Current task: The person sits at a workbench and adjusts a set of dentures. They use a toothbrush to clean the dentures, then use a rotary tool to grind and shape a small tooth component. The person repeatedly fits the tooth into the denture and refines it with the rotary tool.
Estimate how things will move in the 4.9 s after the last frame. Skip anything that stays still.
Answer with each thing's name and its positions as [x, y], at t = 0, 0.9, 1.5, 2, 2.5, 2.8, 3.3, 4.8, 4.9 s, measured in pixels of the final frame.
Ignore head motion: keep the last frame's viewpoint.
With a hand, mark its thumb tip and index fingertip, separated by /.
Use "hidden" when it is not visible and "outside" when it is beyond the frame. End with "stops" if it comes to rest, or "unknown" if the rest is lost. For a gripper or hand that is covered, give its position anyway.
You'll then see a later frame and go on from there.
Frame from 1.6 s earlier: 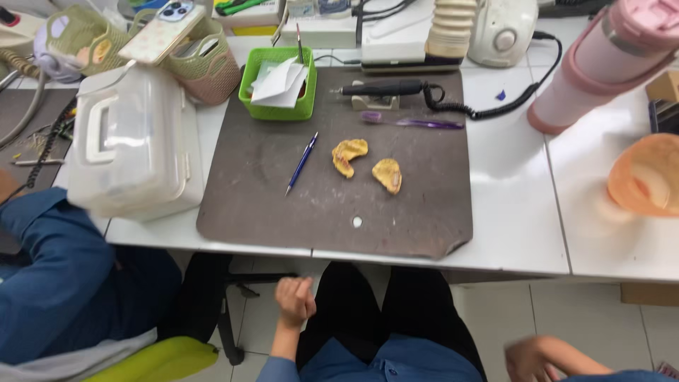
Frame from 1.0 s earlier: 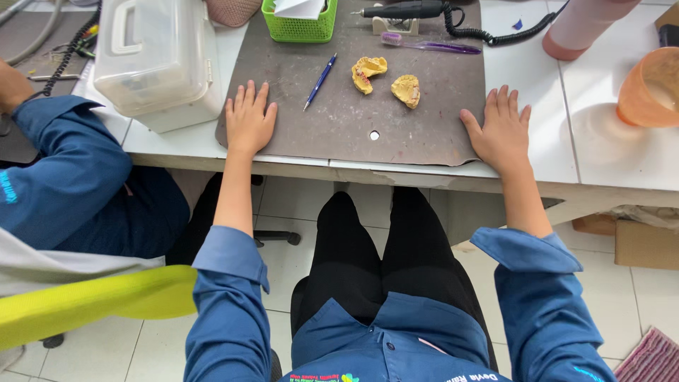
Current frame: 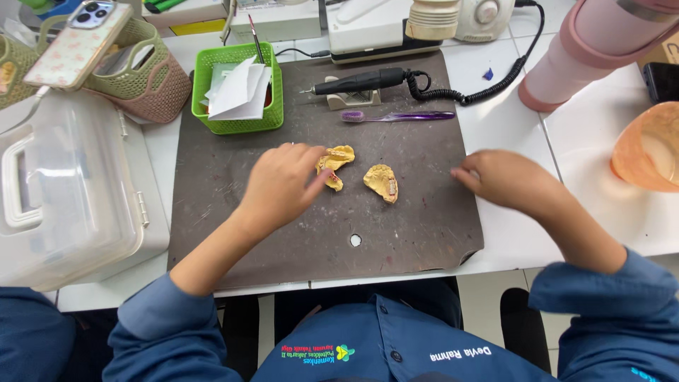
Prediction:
purple toothbrush: [398, 117] outside outside [558, 178] [457, 180] [457, 173] [432, 184] [451, 180] [443, 189]
yellow upper dental cast: [381, 183] [369, 202] [366, 204] [367, 202] [368, 198] [368, 200] [366, 202] [371, 206] [369, 208]
small ivory tooth bridge: [392, 188] [378, 196] [375, 198] [373, 192] [376, 188] [375, 189] hidden [379, 194] [378, 194]
left hand: [327, 175]/[322, 155] [367, 218]/[369, 183] [366, 215]/[367, 178] [375, 216]/[366, 184] [378, 218]/[367, 185] [378, 222]/[368, 188] [381, 224]/[371, 190] [382, 233]/[375, 196] [381, 234]/[375, 197]
right hand: [458, 175]/[466, 169] outside outside [557, 186]/[549, 167] [424, 185]/[415, 177] [425, 183]/[413, 176] [424, 194]/[409, 185] [434, 194]/[421, 186] [435, 197]/[422, 188]

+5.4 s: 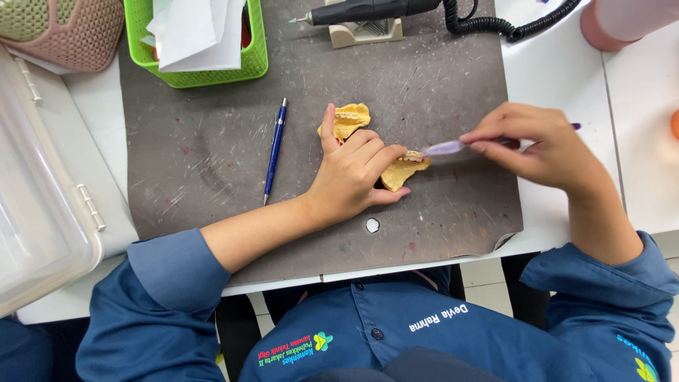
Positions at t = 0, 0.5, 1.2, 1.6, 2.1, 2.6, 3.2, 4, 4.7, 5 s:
purple toothbrush: [502, 139] [485, 80] stops
yellow upper dental cast: [402, 171] [403, 176] [403, 168] [408, 154] [397, 160] [398, 166] [402, 167] [398, 188] stops
small ivory tooth bridge: [413, 156] [416, 162] [427, 155] [429, 150] [417, 137] [406, 149] [409, 155] [416, 167] [418, 169] [414, 172]
left hand: [405, 194]/[401, 152] [404, 199]/[401, 155] [404, 193]/[406, 149] [400, 178]/[409, 133] [400, 188]/[401, 132] [406, 198]/[408, 122] [412, 197]/[415, 147] [413, 241]/[377, 128] [413, 236]/[406, 160] [408, 228]/[404, 181]
right hand: [472, 150]/[461, 142] [441, 171]/[435, 139] [434, 163]/[435, 151] [445, 157]/[433, 141] [425, 144]/[423, 128] [417, 158]/[416, 147] [421, 174]/[419, 130] [420, 211]/[426, 157] [418, 206]/[423, 158] [415, 203]/[417, 159]

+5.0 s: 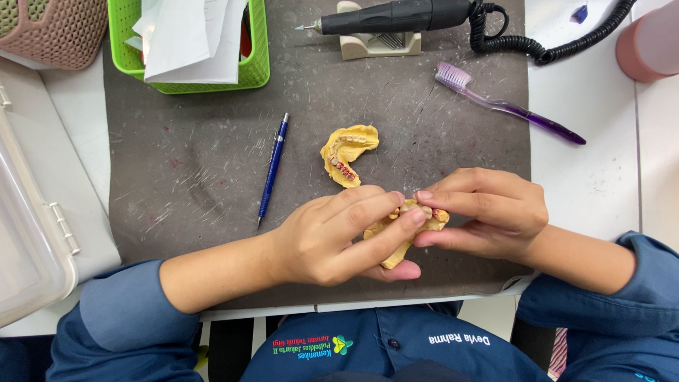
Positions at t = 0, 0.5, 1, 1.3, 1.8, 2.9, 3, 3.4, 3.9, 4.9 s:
yellow upper dental cast: [401, 232] [402, 230] [401, 228] [401, 227] [421, 157] [426, 147] stops
small ivory tooth bridge: [423, 211] [420, 210] [417, 208] [416, 209] [434, 139] [431, 130] stops
black rotary handpiece: [395, 18] [395, 18] [395, 18] [395, 18] [395, 18] [390, 8] [397, 8] [539, 125] [540, 164] [525, 189]
metal bur with blue-green tip: [303, 28] [303, 28] [303, 28] [303, 28] [303, 28] [309, 15] [312, 20] hidden hidden [604, 158]
left hand: [411, 266]/[412, 221] [410, 258]/[411, 224] [411, 255]/[418, 224] [408, 254]/[391, 231] [377, 203]/[383, 129] [404, 242]/[417, 186] [403, 240]/[411, 185] [398, 231]/[393, 213] [519, 210]/[495, 188] [491, 185]/[482, 172]
right hand: [420, 235]/[427, 191] [420, 233]/[429, 192] [419, 231]/[428, 191] [417, 227]/[426, 188] [435, 149]/[432, 127] [397, 23]/outside [402, 17]/outside [513, 113]/[530, 82] [502, 162]/[517, 152] [491, 130]/[494, 174]

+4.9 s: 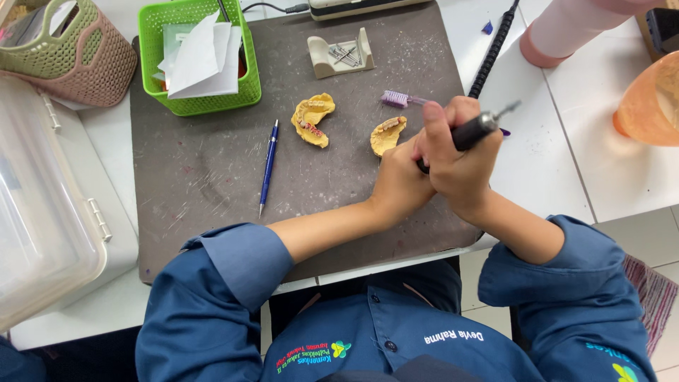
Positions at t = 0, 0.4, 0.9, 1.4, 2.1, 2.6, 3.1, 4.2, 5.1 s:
black rotary handpiece: [458, 139] [462, 155] [468, 132] [461, 169] [449, 150] [444, 148] [443, 147] [442, 144] [426, 150]
metal bur with blue-green tip: [508, 109] [506, 96] [422, 67] [377, 51] [356, 91] stops
left hand: [448, 162]/[439, 154] [478, 188]/[455, 191] [486, 189]/[472, 191] [478, 215]/[469, 220] [473, 197]/[465, 207] [471, 194]/[463, 206] [471, 194]/[461, 207] [471, 190]/[460, 206] [460, 187]/[454, 198]
right hand: [427, 104]/[439, 139] [501, 110]/[497, 110] [557, 13]/[549, 4] [381, 58]/[380, 44] [375, 49]/[369, 39] [369, 52]/[366, 44] [367, 52]/[357, 53] [349, 61]/[355, 61] [425, 56]/[419, 33]

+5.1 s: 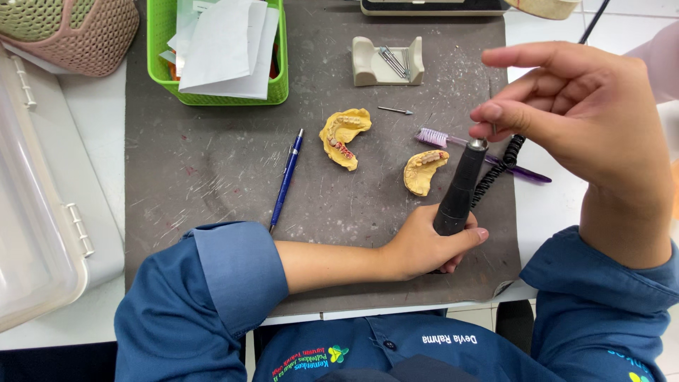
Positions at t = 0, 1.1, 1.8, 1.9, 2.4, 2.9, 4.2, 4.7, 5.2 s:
black rotary handpiece: [459, 192] [458, 194] [461, 199] [459, 190] [453, 151] [500, 233] [458, 202] [458, 205] [459, 193]
thin pointed metal bur: [491, 106] [485, 129] [485, 147] [484, 132] [478, 85] [567, 173] [491, 145] [490, 148] [490, 132]
left hand: [484, 235]/[474, 241] [483, 236]/[476, 239] [485, 238]/[476, 239] [483, 232]/[475, 233] [471, 205]/[466, 195] [497, 304]/[448, 296] [479, 250]/[456, 254] [477, 252]/[454, 257] [483, 245]/[462, 247]
right hand: [495, 102]/[493, 71] [494, 116]/[501, 113] [499, 142]/[487, 139] [495, 138]/[478, 128] [427, 198]/[418, 175] [516, 298]/[480, 267] unknown

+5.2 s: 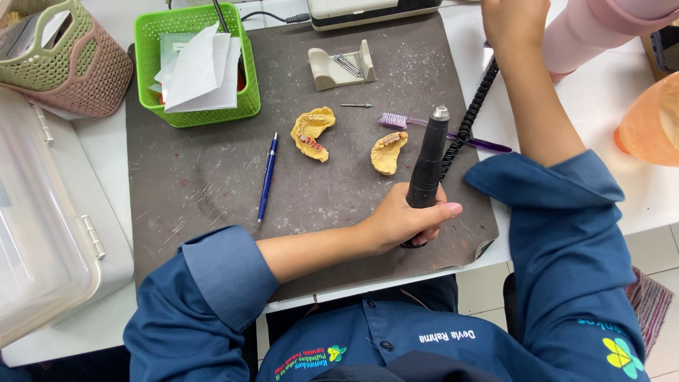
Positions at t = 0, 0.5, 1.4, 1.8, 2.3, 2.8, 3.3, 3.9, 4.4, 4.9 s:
yellow upper dental cast: [387, 153] [387, 153] [387, 153] [391, 153] [386, 136] [388, 133] [356, 129] stops
black rotary handpiece: [428, 166] [429, 98] [553, 102] [556, 93] [533, 101] [519, 115] [517, 110] [505, 126] [514, 134] [504, 121]
thin pointed metal bur: [442, 105] [466, 90] [516, 58] [485, 60] [456, 77] [438, 97] [439, 94] [429, 121] [453, 139] [435, 109]
left hand: [458, 209]/[442, 216] [446, 122]/[462, 101] [363, 99]/[373, 76] [394, 152]/[386, 135] [380, 145]/[380, 138] [377, 143]/[383, 133] [376, 159]/[389, 136] [346, 224]/[358, 200] [349, 216]/[364, 194] [347, 209]/[360, 189]

